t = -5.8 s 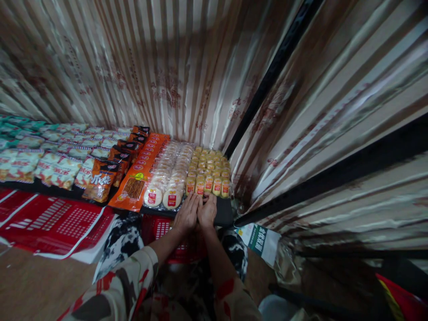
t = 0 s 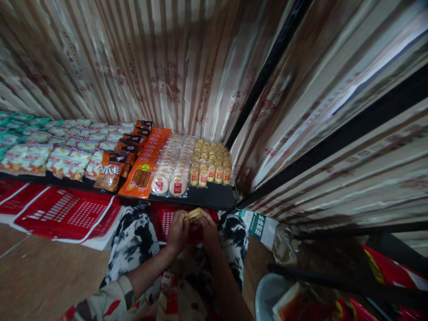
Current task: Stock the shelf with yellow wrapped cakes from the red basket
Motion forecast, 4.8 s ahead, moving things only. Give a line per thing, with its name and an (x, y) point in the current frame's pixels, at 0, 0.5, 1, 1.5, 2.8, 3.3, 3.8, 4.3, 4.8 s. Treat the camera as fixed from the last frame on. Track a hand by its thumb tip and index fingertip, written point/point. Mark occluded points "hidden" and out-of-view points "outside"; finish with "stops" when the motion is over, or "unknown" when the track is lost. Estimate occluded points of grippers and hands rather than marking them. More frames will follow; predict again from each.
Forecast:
yellow wrapped cake: (194, 216) (197, 217) (200, 212) (207, 209) (216, 182) (213, 179) stops
left hand: (186, 220)/(189, 218) (192, 224)/(197, 224) (191, 219)/(196, 216) (200, 215)/(205, 210) (205, 201)/(211, 189) stops
right hand: (198, 218)/(198, 210) (202, 215)/(201, 207) (206, 217)/(206, 207) (205, 215)/(209, 204) (217, 186)/(219, 180) (215, 185)/(216, 180) (214, 185)/(213, 185) stops

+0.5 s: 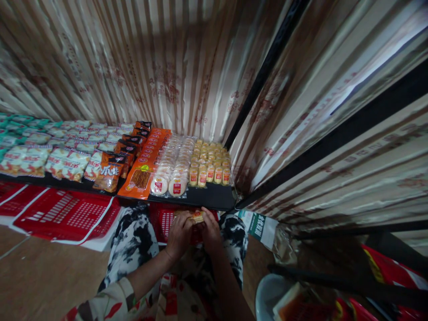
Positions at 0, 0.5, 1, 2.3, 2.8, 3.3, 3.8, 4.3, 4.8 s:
yellow wrapped cake: (196, 218) (200, 212) (206, 209) (215, 182) (212, 179) stops
left hand: (192, 225)/(196, 224) (190, 220)/(195, 216) (199, 216)/(204, 210) (204, 202)/(210, 189) (203, 201)/(209, 189) (203, 200)/(209, 189) (203, 200)/(210, 189) (205, 201)/(210, 190) (207, 201)/(210, 191)
right hand: (201, 216)/(201, 208) (205, 217)/(206, 208) (205, 215)/(208, 205) (216, 187)/(218, 181) (214, 185)/(215, 181) (213, 185)/(212, 185) stops

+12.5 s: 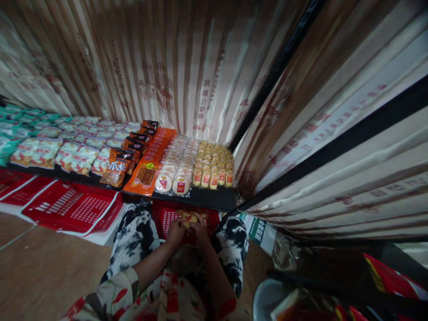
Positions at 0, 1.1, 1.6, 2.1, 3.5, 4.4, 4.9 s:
yellow wrapped cake: (190, 219) (189, 222) (189, 223) (195, 220) (226, 191) (224, 183) (223, 183)
left hand: (183, 227)/(185, 221) (183, 223)/(183, 218) (184, 225)/(188, 216) (188, 221)/(192, 214) (222, 197)/(225, 189) (214, 198)/(221, 188) (213, 200)/(219, 188)

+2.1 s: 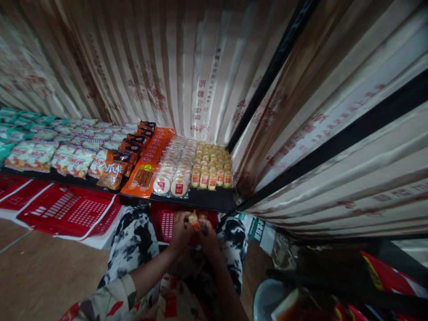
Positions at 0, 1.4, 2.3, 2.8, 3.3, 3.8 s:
yellow wrapped cake: (194, 221) (224, 193) (222, 184) stops
left hand: (187, 223)/(191, 215) (220, 198)/(223, 190) (213, 199)/(219, 189) (212, 201)/(217, 189) stops

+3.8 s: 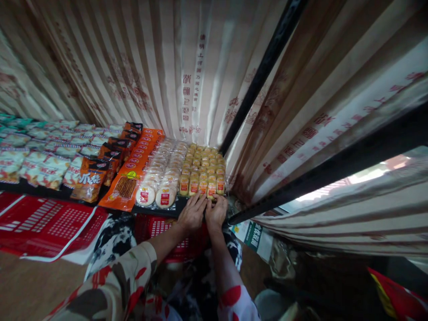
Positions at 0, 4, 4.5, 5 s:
left hand: (203, 213)/(208, 201) (174, 234)/(178, 232) (175, 236)/(177, 231) (178, 240)/(181, 238)

